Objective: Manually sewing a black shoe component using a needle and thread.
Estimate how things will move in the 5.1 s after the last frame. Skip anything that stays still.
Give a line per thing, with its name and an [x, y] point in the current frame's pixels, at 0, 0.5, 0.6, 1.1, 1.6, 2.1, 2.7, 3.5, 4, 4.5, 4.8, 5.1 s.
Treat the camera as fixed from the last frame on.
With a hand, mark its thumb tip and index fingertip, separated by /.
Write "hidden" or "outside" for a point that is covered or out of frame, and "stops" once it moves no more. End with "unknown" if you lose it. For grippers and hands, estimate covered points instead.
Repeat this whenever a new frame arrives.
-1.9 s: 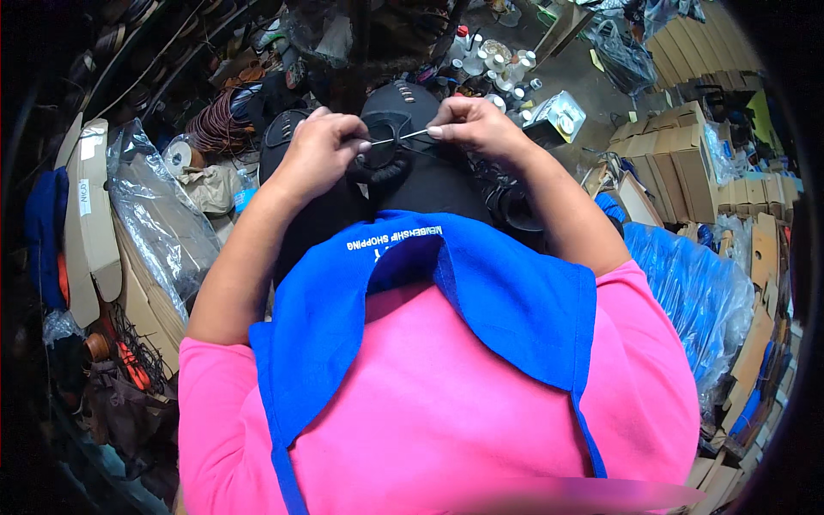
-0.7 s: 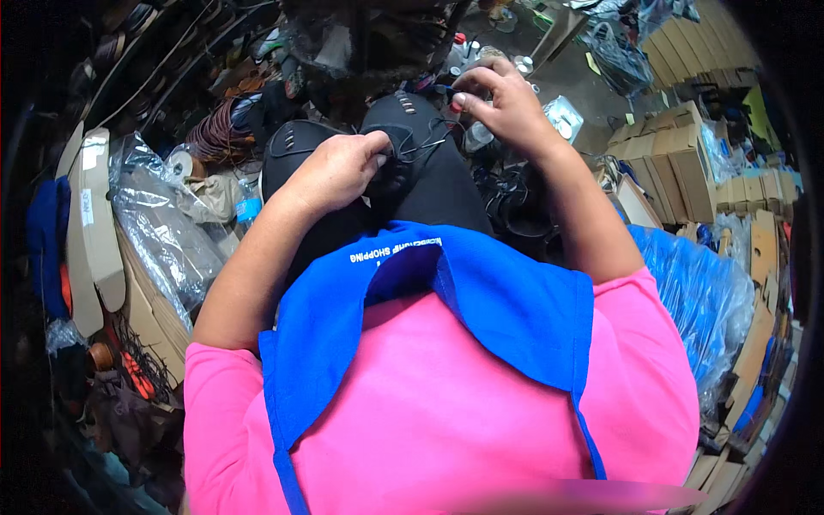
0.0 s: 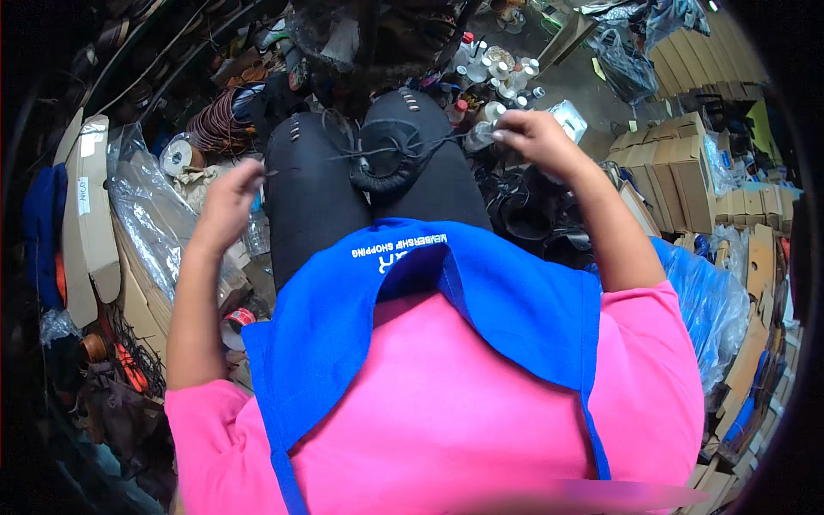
black thread: [418, 149] [397, 149] [386, 149] [409, 145] [410, 152] hidden hidden [396, 154] [382, 143] [388, 143] [386, 146] [394, 148]
left hand: [266, 177]/[268, 172] [293, 183]/[289, 182] [218, 191]/[212, 182] [324, 155]/[332, 125] [394, 147]/[393, 136] [392, 160]/[406, 148] [384, 158]/[399, 143] [309, 163]/[312, 130] [242, 89]/[280, 92] [223, 156]/[223, 129] [335, 186]/[339, 159] [375, 196]/[376, 170]
right hand: [497, 135]/[495, 134] [461, 147]/[456, 146] [507, 151]/[505, 142] [489, 153]/[477, 141] [426, 141]/[419, 136] [435, 163]/[419, 153] [434, 159]/[422, 157] [471, 132]/[466, 144] [516, 155]/[520, 154] [576, 143]/[558, 140] [438, 113]/[426, 86] [403, 145]/[420, 139]

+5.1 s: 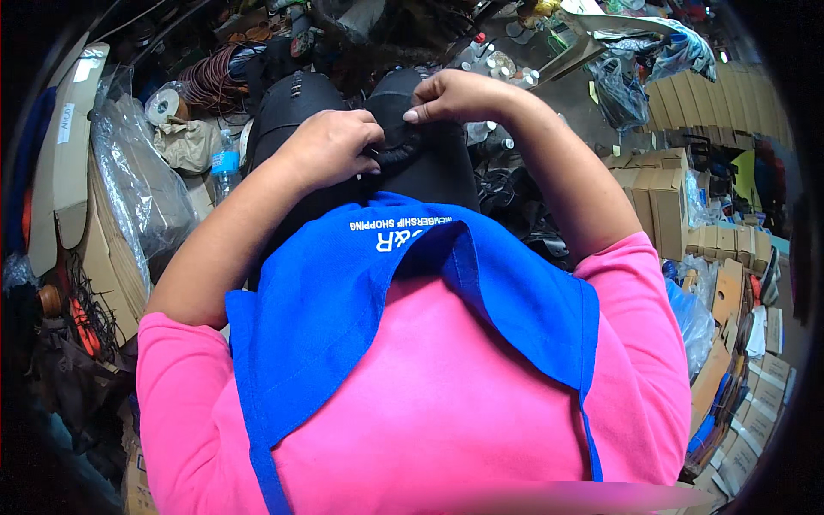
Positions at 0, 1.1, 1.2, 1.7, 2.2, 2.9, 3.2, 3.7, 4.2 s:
metal sewing needle: hidden [456, 111] [447, 120] [421, 124] [417, 116] [390, 127] hidden hidden hidden
metal sewing needle: hidden hidden hidden hidden hidden hidden [377, 137] [394, 125] [397, 127]
black thread: [398, 120] [436, 134] [436, 134] [425, 136] hidden hidden hidden hidden hidden
left hand: [366, 167]/[372, 141] [408, 117]/[405, 109] [404, 113]/[405, 109] [396, 116]/[412, 112] [399, 118]/[413, 112] [364, 106]/[388, 92] [347, 139]/[367, 127] [360, 128]/[382, 117] [368, 132]/[384, 123]
right hand: [406, 119]/[421, 118] [472, 134]/[481, 144] [465, 133]/[462, 133] [445, 128]/[434, 119] [439, 126]/[424, 117] [430, 134]/[420, 121] [438, 156]/[415, 130] [437, 132]/[416, 126] [439, 136]/[417, 126]

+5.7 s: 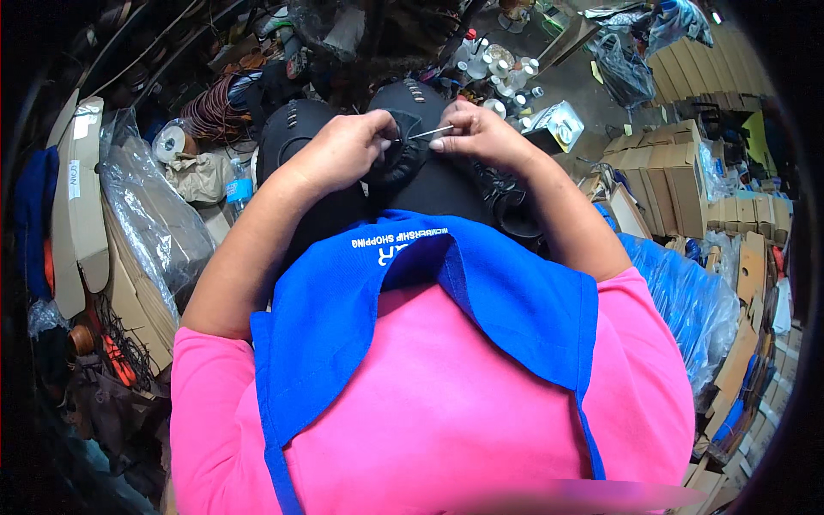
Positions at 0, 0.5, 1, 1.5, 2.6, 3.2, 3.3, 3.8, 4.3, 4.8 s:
black shoe upper: [398, 151] [395, 150] [388, 148] [376, 157] [387, 153] [394, 161] [394, 162] [387, 161] [382, 150] [382, 150]
metal sewing needle: [430, 131] [431, 130] [416, 139] hidden [414, 134] [403, 144] hidden hidden hidden hidden
black thread: hidden [417, 124] [391, 144] [414, 154] hidden hidden hidden hidden [398, 146] [375, 130]
left hand: [382, 142]/[388, 133] [386, 144]/[384, 136] [324, 156]/[327, 151] [272, 103]/[298, 118] [391, 137]/[394, 123] [388, 152]/[407, 139] [388, 155]/[407, 143] [384, 146]/[389, 128] [335, 171]/[328, 162] [282, 62]/[280, 103]
right hand: [436, 146]/[440, 142] [456, 111]/[456, 102] [457, 138]/[449, 130] [457, 53]/[439, 73] [432, 130]/[427, 123] [435, 152]/[420, 146] [439, 154]/[421, 150] [428, 153]/[416, 147] [478, 119]/[469, 128] [495, 173]/[513, 176]

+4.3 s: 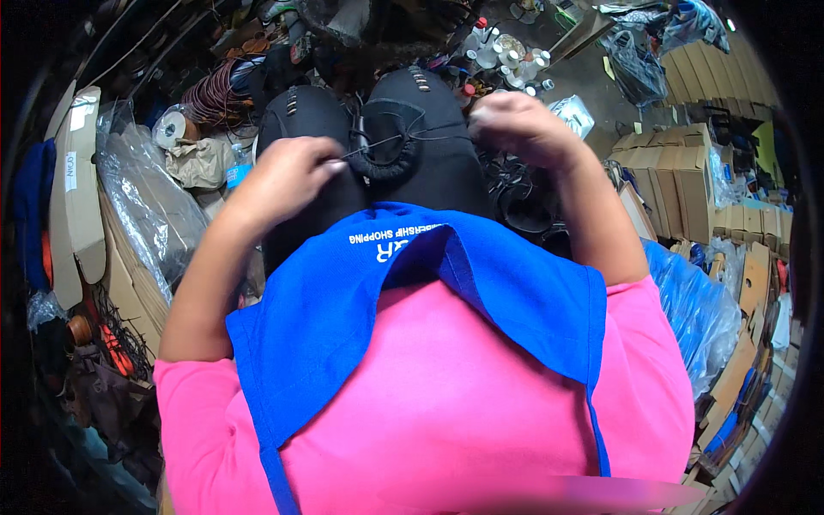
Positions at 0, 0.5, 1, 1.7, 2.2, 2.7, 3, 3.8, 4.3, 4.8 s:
black shoe upper: [386, 140] [386, 140] [386, 140] [382, 120] [399, 126] [391, 135] [388, 145] [393, 136] [388, 142] [388, 131]
metal sewing needle: hidden hidden hidden [399, 132] [412, 138] [425, 144] [425, 140] [427, 130] [414, 130] hidden
black thread: [402, 135] [379, 118] [387, 126] [395, 129] [401, 131] [387, 140] [440, 155] [433, 144] [426, 144] hidden
left hand: [335, 159]/[329, 149] [282, 46]/[279, 88] [267, 106]/[272, 95] [360, 167]/[365, 143] [378, 173]/[379, 147] [320, 111]/[306, 110] [397, 117]/[402, 105] [406, 121]/[419, 114] [393, 130]/[413, 117] [349, 143]/[365, 130]
right hand: [488, 110]/[478, 119] [503, 167]/[521, 172] [541, 96]/[532, 76] [424, 140]/[442, 147] [433, 127]/[447, 130] [429, 153]/[457, 151] [486, 153]/[489, 163] [453, 142]/[440, 129] [430, 136]/[420, 128] [440, 159]/[418, 135]

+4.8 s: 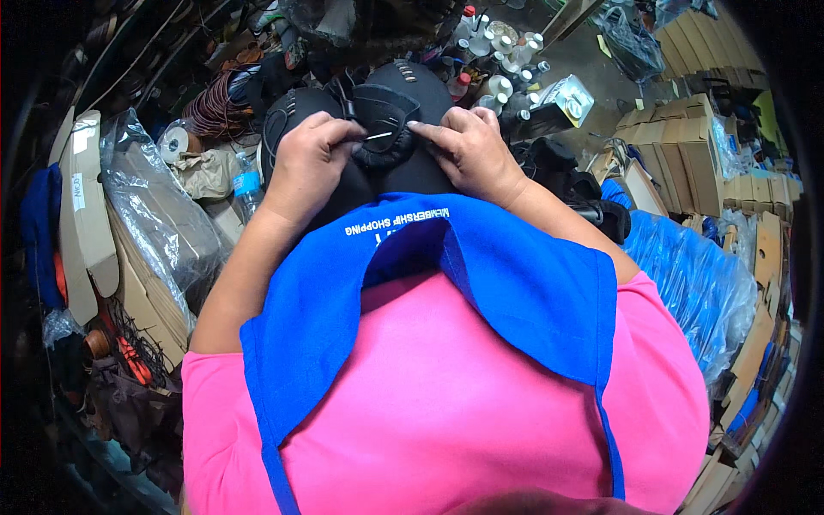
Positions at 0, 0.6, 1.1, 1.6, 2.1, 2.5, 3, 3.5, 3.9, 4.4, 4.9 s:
metal sewing needle: hidden hidden hidden hidden hidden [424, 119] [440, 118] [436, 115] [478, 43] hidden hidden
metal sewing needle: [379, 135] [389, 124] [392, 127] [394, 125] [388, 124] [384, 124] [366, 128] [348, 131] [350, 130] [361, 131] hidden
black thread: hidden hidden hidden hidden hidden hidden [420, 120] [396, 123] [400, 114] [370, 120] [371, 131]
left hand: [346, 142]/[360, 127] [359, 131]/[374, 116] [360, 133]/[375, 119] [366, 136]/[380, 121] [390, 130]/[387, 121] [370, 129]/[372, 119] [381, 125]/[378, 120] [319, 137]/[324, 129] [323, 129]/[323, 122] [323, 136]/[325, 131] [220, 86]/[250, 93]
right hand: [438, 149]/[413, 127] [432, 120]/[414, 118] [431, 120]/[414, 119] [432, 134]/[413, 122] [410, 129]/[409, 123] [431, 125]/[433, 118] [459, 89]/[460, 79] [469, 116]/[457, 110] [515, 27]/[497, 26] [390, 106]/[408, 100] [474, 15]/[414, 18]

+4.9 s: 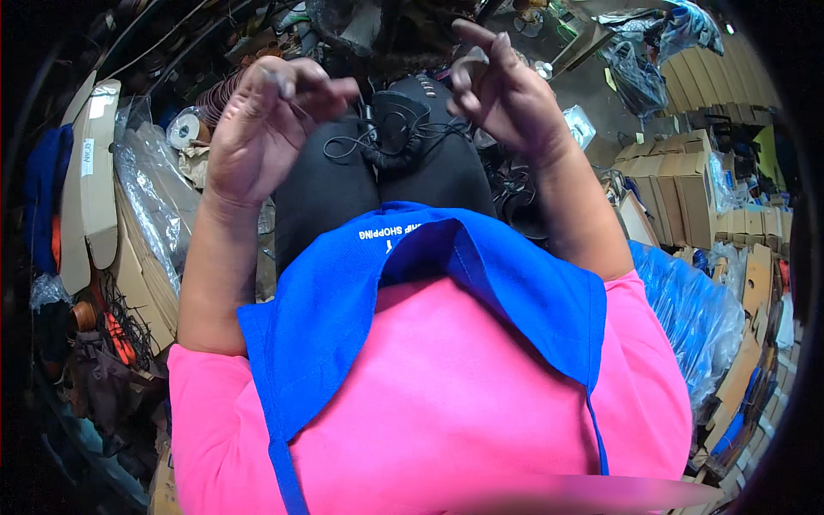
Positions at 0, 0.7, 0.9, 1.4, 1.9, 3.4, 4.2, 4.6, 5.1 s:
black shoe upper: [393, 131] [393, 131] [392, 135] [401, 137] [405, 146] [395, 134] [398, 135] stops
black thread: [393, 135] [400, 126] [420, 129] hidden hidden [413, 123] [435, 139] [445, 147] [436, 139]
left hand: [259, 69]/[285, 81] [304, 132]/[313, 106] [401, 122]/[410, 104] [406, 129]/[412, 126] [403, 141]/[422, 131] [311, 40]/[324, 65] [396, 112]/[402, 98] [415, 121]/[415, 115] [410, 120]/[421, 116]
right hand: [499, 40]/[443, 36] [515, 155]/[500, 143] [460, 120]/[450, 112] [437, 137]/[431, 128] [450, 140]/[434, 135] [513, 149]/[513, 151] [434, 131]/[445, 125] [487, 142]/[495, 148] [453, 132]/[444, 124]

